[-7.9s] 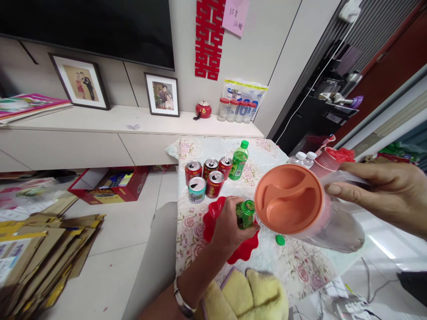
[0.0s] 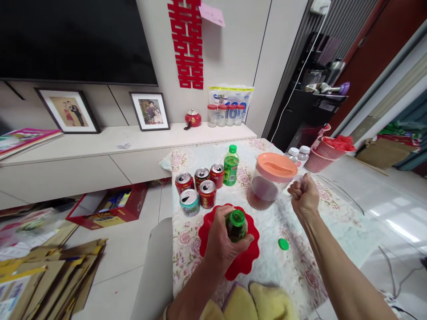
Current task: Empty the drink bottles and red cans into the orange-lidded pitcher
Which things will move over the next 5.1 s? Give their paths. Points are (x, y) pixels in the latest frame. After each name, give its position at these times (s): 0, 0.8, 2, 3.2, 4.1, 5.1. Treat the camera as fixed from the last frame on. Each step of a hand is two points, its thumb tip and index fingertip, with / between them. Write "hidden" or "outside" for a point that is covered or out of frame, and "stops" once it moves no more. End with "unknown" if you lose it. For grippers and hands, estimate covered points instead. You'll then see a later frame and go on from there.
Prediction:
green bottle cap: (284, 244) (284, 243) (235, 223) (237, 224) stops
right hand: (302, 171)/(293, 173) (284, 235)/(285, 232) (242, 219)/(233, 220) (243, 220)/(231, 192) (243, 222)/(236, 186) (242, 220)/(244, 196)

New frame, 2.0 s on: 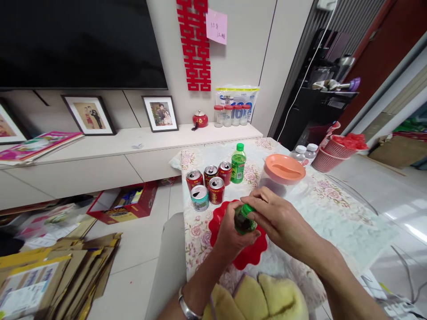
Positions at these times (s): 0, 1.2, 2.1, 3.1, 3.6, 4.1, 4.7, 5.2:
green bottle cap: (247, 210) (249, 210) (249, 212) (251, 212) (254, 212) stops
yellow towel: (257, 300) (257, 300) (257, 300) (257, 300) (257, 300) (259, 309) (258, 268) (257, 264)
left hand: (260, 231)/(245, 207) (258, 233)/(246, 207) (257, 231)/(246, 207) (259, 229)/(244, 207) (263, 231)/(245, 206) (258, 232)/(244, 205) (250, 223)/(248, 209) (253, 227)/(238, 202)
right hand: (252, 210)/(243, 211) (253, 211)/(241, 185) (252, 213)/(246, 180) (251, 212)/(253, 190) (269, 245)/(266, 236) (236, 319)/(233, 316) (244, 220)/(244, 200) (257, 200)/(247, 205)

